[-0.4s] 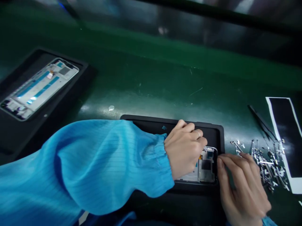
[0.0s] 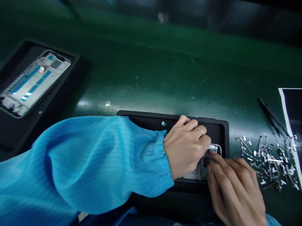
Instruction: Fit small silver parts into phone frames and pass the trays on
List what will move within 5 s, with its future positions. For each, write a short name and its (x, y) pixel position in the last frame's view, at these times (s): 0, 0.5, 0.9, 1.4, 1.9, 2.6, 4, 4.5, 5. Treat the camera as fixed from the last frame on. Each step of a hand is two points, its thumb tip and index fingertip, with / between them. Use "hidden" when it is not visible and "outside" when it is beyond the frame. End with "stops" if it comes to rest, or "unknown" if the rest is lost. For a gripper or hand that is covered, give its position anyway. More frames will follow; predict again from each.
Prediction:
left hand: (205, 143)/(200, 148) (205, 143)/(201, 150) (204, 145)/(201, 150) (203, 144)/(201, 150) (202, 145)/(201, 149) (211, 143)/(208, 144) unknown
right hand: (211, 171)/(207, 164) (211, 173)/(203, 163) (210, 174)/(204, 163) (208, 171)/(204, 164) (208, 169)/(205, 164) (208, 171)/(204, 165) (228, 198)/(252, 224) unknown

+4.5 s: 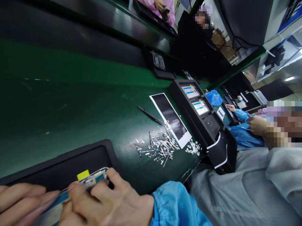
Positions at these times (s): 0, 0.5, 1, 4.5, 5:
black foam tray: (159, 63) (159, 63) (159, 63) (120, 60) outside
silver phone frame: (159, 60) (159, 60) (159, 60) (119, 51) (22, 16)

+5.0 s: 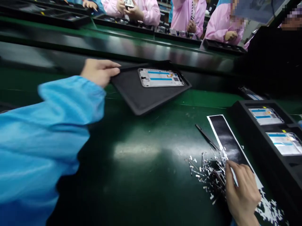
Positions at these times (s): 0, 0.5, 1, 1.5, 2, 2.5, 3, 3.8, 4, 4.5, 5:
black foam tray: (149, 87) (138, 126) (122, 187) stops
silver phone frame: (161, 78) (147, 118) (124, 187) stops
small silver part: hidden hidden hidden (196, 164) (178, 185) (168, 197) (169, 213) (142, 161) (146, 160) (157, 169) hidden
right hand: (226, 168)/(226, 163) (194, 165)/(192, 164) (192, 165)/(188, 166) (197, 167)/(198, 167) (184, 188)/(179, 196) (177, 201)/(173, 207) (178, 208)/(174, 220) (160, 217)/(150, 205) (163, 213)/(151, 204) (161, 191)/(155, 183) (158, 191)/(155, 183)

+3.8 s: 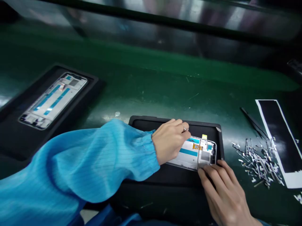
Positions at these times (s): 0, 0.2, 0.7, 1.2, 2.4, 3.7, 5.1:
small silver part: (190, 135) (195, 135) (204, 145) hidden hidden hidden (202, 145)
left hand: (188, 135)/(187, 140) (194, 137)/(192, 141) (201, 138)/(199, 141) (199, 139)/(199, 142) (202, 140)/(200, 142) (201, 140)/(200, 142) (198, 135)/(197, 142)
right hand: (211, 185)/(196, 173) (214, 183)/(199, 172) (209, 164)/(202, 156) (205, 164)/(201, 156) (204, 163)/(200, 155) (205, 160)/(202, 153) (208, 162)/(202, 150)

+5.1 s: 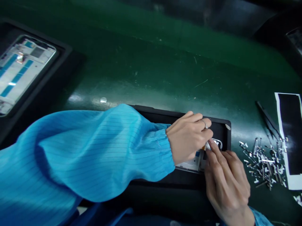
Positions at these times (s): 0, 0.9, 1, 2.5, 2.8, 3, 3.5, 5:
black foam tray: hidden hidden hidden (294, 36) (294, 36) (294, 36) (282, 39) hidden
silver phone frame: hidden hidden hidden (299, 39) (299, 39) (299, 39) (289, 39) hidden
small silver part: (208, 145) (205, 140) (204, 140) hidden hidden hidden hidden hidden
left hand: (204, 134)/(201, 141) (198, 132)/(194, 136) (198, 131)/(196, 136) unknown
right hand: (212, 164)/(206, 150) (209, 162)/(204, 148) (207, 163)/(200, 148) unknown

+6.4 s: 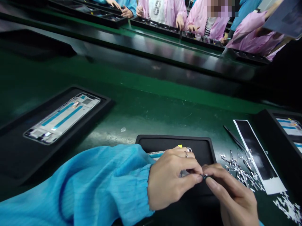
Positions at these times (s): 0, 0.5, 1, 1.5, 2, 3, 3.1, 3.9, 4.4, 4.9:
small silver part: (204, 177) (202, 204) (196, 173) (198, 176) (188, 160) (182, 152) (182, 152) hidden hidden hidden
left hand: (201, 176)/(201, 184) (205, 194)/(203, 215) (194, 173)/(195, 180) (196, 173)/(199, 182) (184, 157)/(187, 164) (178, 148)/(177, 153) (178, 147)/(177, 153) (178, 146)/(177, 153) (179, 148)/(178, 152) (178, 149)/(178, 153)
right hand: (209, 182)/(204, 179) (199, 198)/(198, 207) (301, 213)/outside (216, 188)/(210, 178) (202, 171)/(199, 166) (189, 173)/(181, 162) stops

